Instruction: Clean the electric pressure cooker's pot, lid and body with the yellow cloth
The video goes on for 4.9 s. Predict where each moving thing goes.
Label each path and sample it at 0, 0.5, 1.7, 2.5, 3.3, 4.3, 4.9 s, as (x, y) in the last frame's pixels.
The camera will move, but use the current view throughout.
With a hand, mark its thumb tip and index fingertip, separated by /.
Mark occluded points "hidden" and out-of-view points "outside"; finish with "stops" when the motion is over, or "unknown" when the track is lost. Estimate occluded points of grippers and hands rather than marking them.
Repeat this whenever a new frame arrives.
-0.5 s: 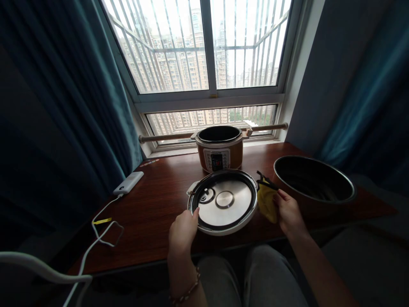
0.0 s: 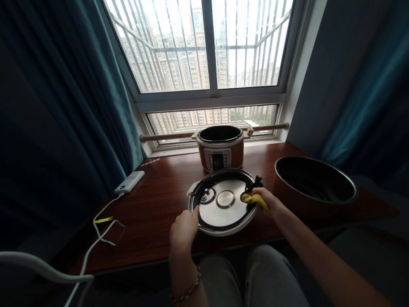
yellow cloth: (255, 196) (271, 175) (192, 224) (169, 244) (162, 261) (169, 279) (145, 297)
pressure cooker lid: (225, 201) (246, 185) (220, 228) (204, 228) (187, 227) (187, 234) (187, 234)
left hand: (197, 207)/(193, 220) (239, 208)/(238, 214) (181, 260)/(202, 246) (159, 265)/(166, 243) (153, 272)/(158, 269) (198, 257)/(192, 243) (133, 280)/(142, 265)
right hand: (252, 194)/(250, 196) (266, 167)/(269, 169) (191, 235)/(199, 215) (159, 268)/(164, 244) (165, 287)/(165, 270) (243, 199)/(231, 207) (247, 197)/(238, 204)

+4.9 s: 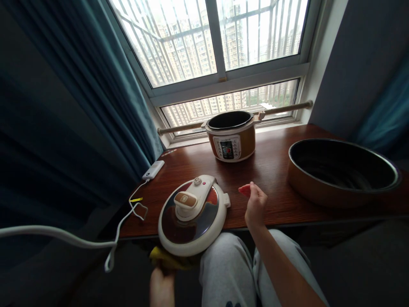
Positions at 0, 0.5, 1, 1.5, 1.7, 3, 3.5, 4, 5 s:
yellow cloth: (167, 258) (180, 235) (213, 197) (210, 218) (139, 195) (163, 231) (184, 198) (183, 196) (227, 198)
left hand: (158, 245)/(164, 235) (200, 236)/(198, 227) (227, 197)/(230, 191) (185, 199)/(189, 195) (123, 197)/(120, 183) (168, 231)/(171, 219) (190, 190)/(190, 190) (200, 191)/(202, 189) (225, 264)/(234, 268)
right hand: (252, 183)/(243, 189) (251, 183)/(243, 190) (246, 182)/(240, 189) (249, 181)/(243, 188) (248, 182)/(241, 189) (240, 185)/(235, 194) (240, 185)/(235, 193) (239, 185)/(234, 194) (222, 186)/(221, 186)

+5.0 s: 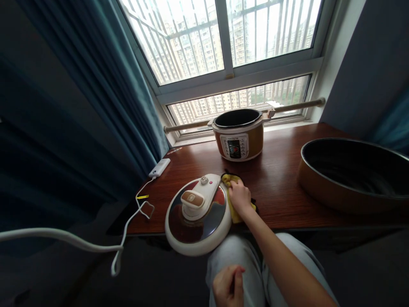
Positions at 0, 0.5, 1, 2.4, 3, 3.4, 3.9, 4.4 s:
yellow cloth: (235, 198) (212, 189) (233, 183) hidden hidden hidden (230, 138) (241, 156)
pressure cooker lid: (199, 214) (199, 214) (199, 214) (198, 212) (185, 195) stops
pressure cooker body: (238, 135) (238, 135) (238, 135) (238, 135) (238, 135) (238, 135) (236, 136) (239, 150)
right hand: (230, 186)/(228, 186) (200, 180)/(197, 178) (230, 166)/(229, 171) unknown

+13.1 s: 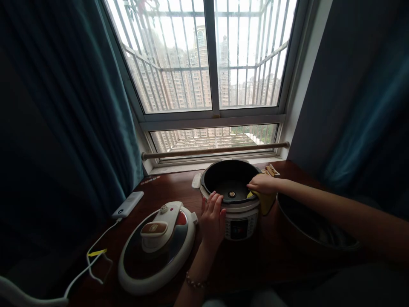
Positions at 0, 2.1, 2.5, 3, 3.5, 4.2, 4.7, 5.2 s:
yellow cloth: (264, 198) (260, 215) (238, 228) (240, 226) (216, 215) (228, 168) (225, 169) (231, 179)
left hand: (222, 209)/(224, 197) (231, 224)/(231, 210) (233, 213)/(225, 193) (247, 213)/(241, 217) (221, 205)/(218, 212) (228, 167)/(229, 169) (228, 182)/(227, 180) unknown
right hand: (247, 186)/(252, 191) (239, 203)/(245, 204) (218, 193)/(216, 202) (256, 192)/(253, 198) (257, 198)/(257, 208) stops

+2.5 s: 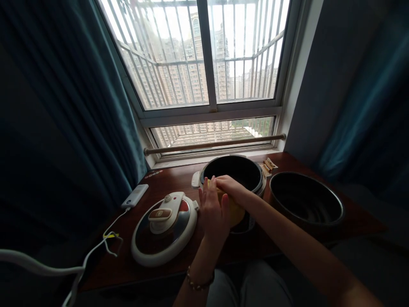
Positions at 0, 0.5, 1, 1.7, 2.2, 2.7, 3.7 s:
yellow cloth: (231, 209) (232, 207) (212, 198) (224, 159) (221, 160) (227, 169) (240, 191)
left hand: (226, 194)/(219, 178) (239, 196)/(235, 199) (217, 190)/(214, 196) (224, 159)/(226, 160) (224, 172)/(223, 171) unknown
right hand: (214, 181)/(213, 189) (247, 178)/(245, 184) (249, 184)/(248, 192) (249, 183)/(250, 193) (249, 184)/(249, 193) (248, 183)/(250, 194) (230, 172)/(234, 171)

